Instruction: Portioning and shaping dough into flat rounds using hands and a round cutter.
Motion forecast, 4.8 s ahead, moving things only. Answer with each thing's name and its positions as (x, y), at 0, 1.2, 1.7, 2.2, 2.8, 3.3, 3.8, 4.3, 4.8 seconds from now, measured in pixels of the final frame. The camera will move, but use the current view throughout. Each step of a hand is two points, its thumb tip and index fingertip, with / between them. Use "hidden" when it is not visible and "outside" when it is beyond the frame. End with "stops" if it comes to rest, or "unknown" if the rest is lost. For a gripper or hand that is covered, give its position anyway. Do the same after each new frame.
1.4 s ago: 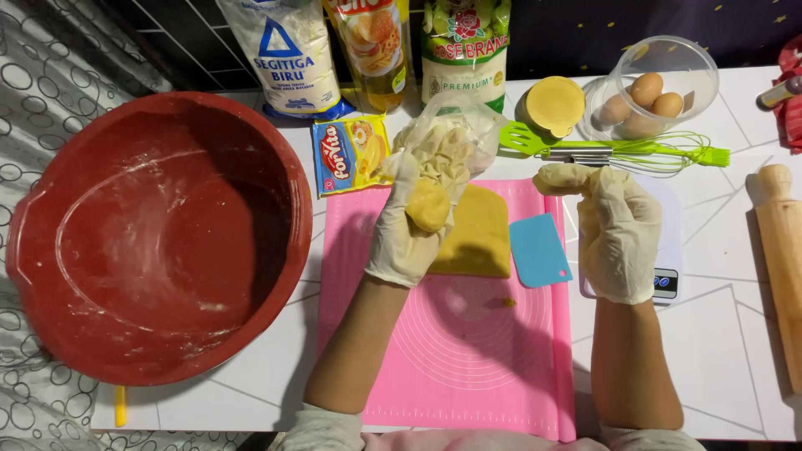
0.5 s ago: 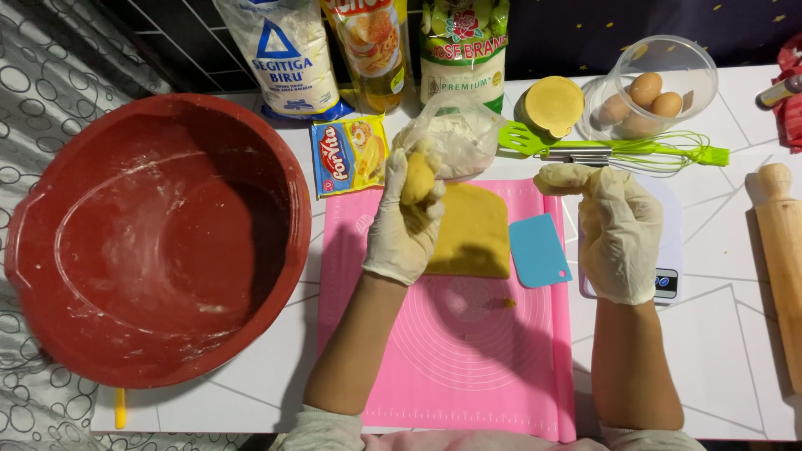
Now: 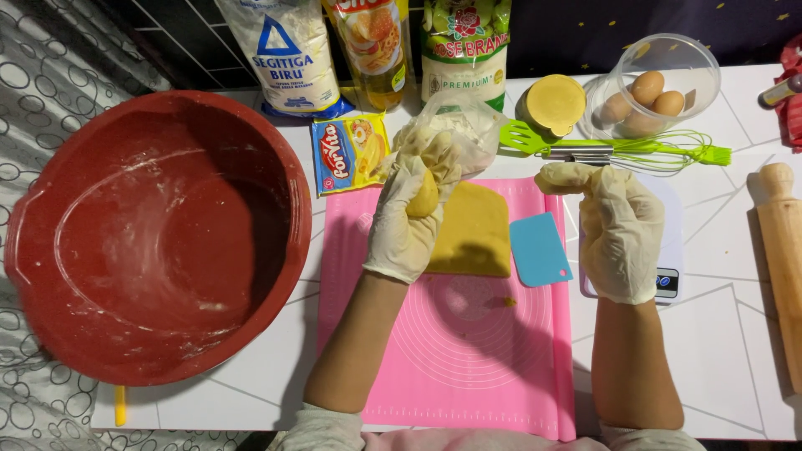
small piece of yellow dough: (422, 193) (424, 203) (447, 198) (478, 200) (475, 225) (448, 276) (447, 289) stops
left hand: (422, 173)/(420, 138) (413, 162)/(421, 151) (439, 185)/(436, 144) (472, 227)/(475, 203) (464, 187)/(499, 176) (451, 223)/(458, 225) (432, 241)/(468, 238) (433, 238)/(470, 229) (425, 227)/(469, 224)
right hand: (607, 174)/(584, 212) (606, 175)/(580, 209) (597, 173)/(551, 180) (471, 219)/(484, 198) (483, 212)/(486, 218) (443, 330)/(448, 283) (433, 356)/(429, 300) (435, 348)/(436, 291) (425, 356)/(442, 275)

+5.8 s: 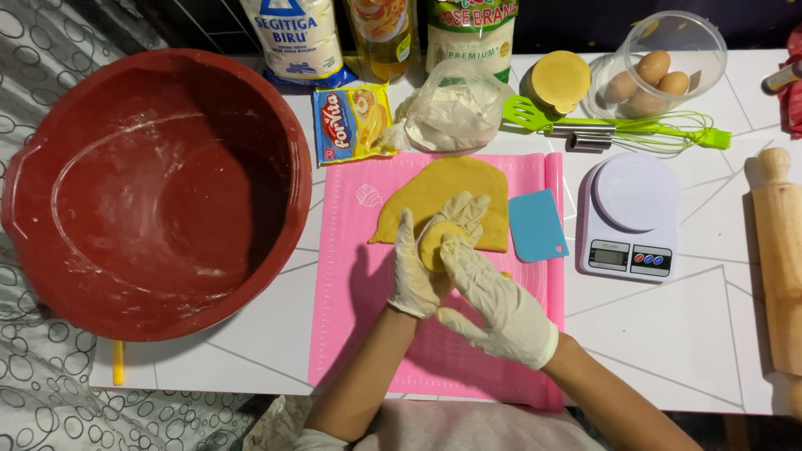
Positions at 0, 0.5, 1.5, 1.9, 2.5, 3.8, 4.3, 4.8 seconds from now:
small piece of yellow dough: (442, 244) (440, 241) (447, 237) (436, 237) (456, 220) (461, 236) stops
left hand: (399, 181)/(465, 181) (402, 204)/(464, 193) (428, 181)/(468, 185) (433, 210)/(436, 199) (453, 212)/(452, 205) (472, 237)/(461, 222) (471, 239)/(462, 221) (474, 237)/(467, 226)
right hand: (439, 319)/(439, 256) (414, 326)/(420, 264) (424, 302)/(419, 253) (480, 251)/(469, 226) (457, 218)/(462, 198) (467, 224)/(470, 226) (468, 220)/(471, 212) (468, 218)/(469, 216)

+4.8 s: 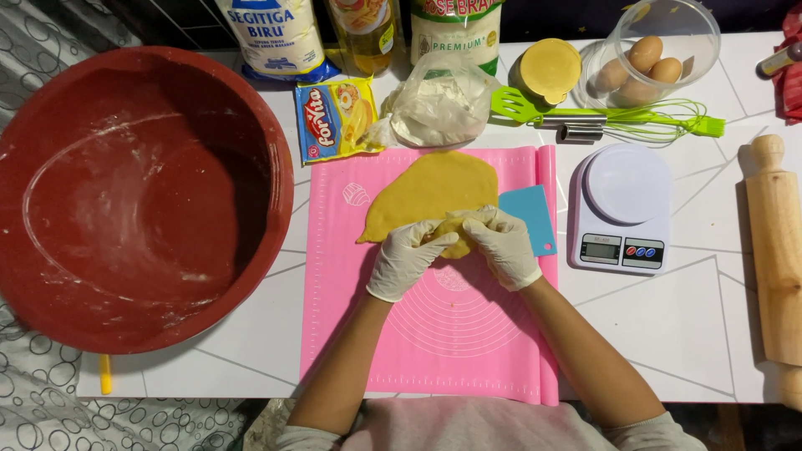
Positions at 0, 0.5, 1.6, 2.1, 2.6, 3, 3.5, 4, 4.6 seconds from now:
left hand: (463, 237)/(457, 226) (464, 239)/(457, 231) (462, 231)/(456, 208) (470, 236)/(463, 217) (458, 230)/(453, 217) (468, 246)/(458, 227) (460, 228)/(454, 216) (467, 251)/(454, 229) (453, 230)/(445, 219)
right hand: (458, 218)/(459, 215) (451, 220)/(455, 223) (457, 215)/(461, 211) (466, 212)/(467, 216) (460, 214)/(459, 217) (468, 206)/(471, 215) (462, 221)/(466, 227) (455, 221)/(460, 224) (446, 229)/(451, 206)

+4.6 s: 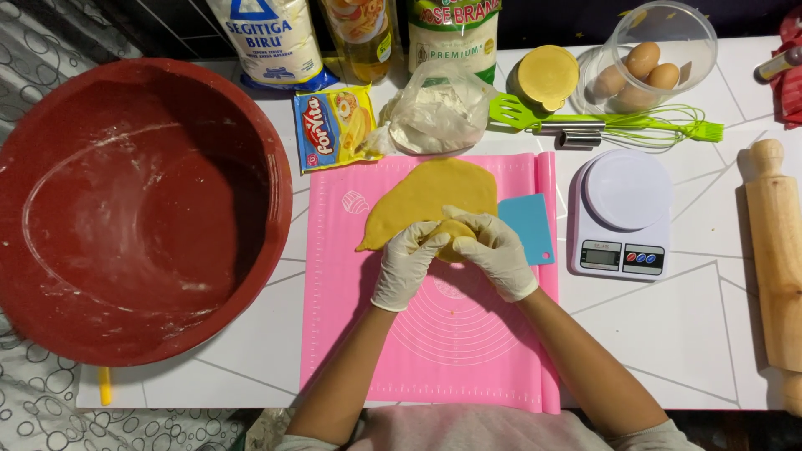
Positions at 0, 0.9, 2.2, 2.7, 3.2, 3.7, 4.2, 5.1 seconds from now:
left hand: (452, 238)/(444, 227) (449, 231)/(445, 220) (477, 262)/(463, 225) (463, 254)/(449, 244) (475, 257)/(463, 236) (470, 249)/(458, 227) (464, 257)/(454, 236) (461, 249)/(449, 228)
right hand: (445, 238)/(450, 214) (455, 227)/(461, 225) (465, 223)/(466, 230) (461, 223)/(461, 231) (466, 222)/(465, 232) (464, 218)/(463, 223) (460, 222)/(464, 220) (466, 215)/(467, 220)

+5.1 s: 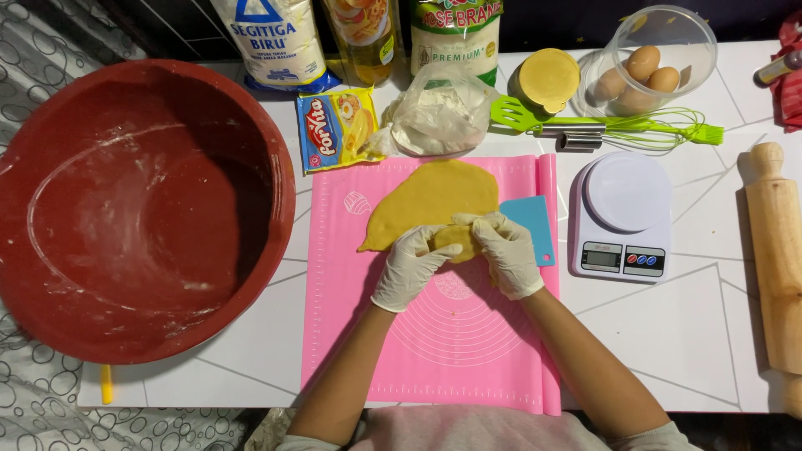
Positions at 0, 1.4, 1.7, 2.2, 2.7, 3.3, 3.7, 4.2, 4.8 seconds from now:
right hand: (468, 216)/(468, 222) (455, 227)/(457, 201) (454, 229)/(457, 219) (456, 233)/(457, 218) (455, 225)/(457, 222) (455, 228)/(460, 213) (459, 226)/(465, 210) (462, 224)/(461, 218) (462, 223)/(465, 217)

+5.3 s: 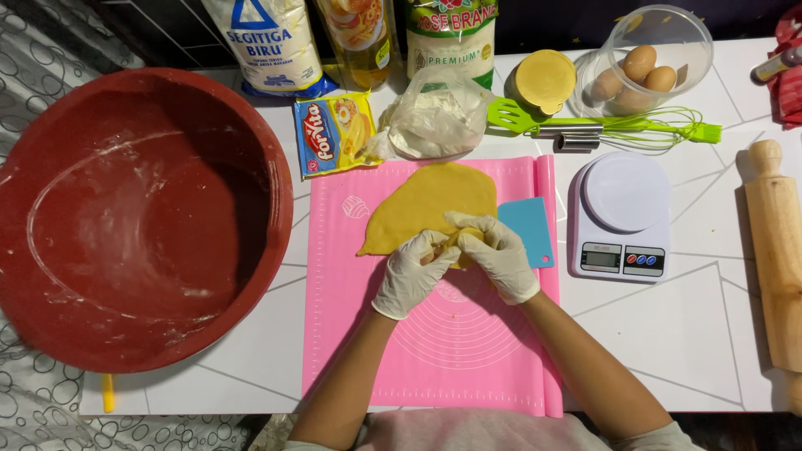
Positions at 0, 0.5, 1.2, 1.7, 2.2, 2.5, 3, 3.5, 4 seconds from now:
right hand: (454, 234)/(456, 220) (468, 224)/(471, 219) (453, 231)/(456, 236) (462, 230)/(463, 239) (468, 225)/(469, 232) (457, 231)/(461, 237) (456, 225)/(461, 220) (467, 231)/(469, 239) (464, 233)/(465, 227)

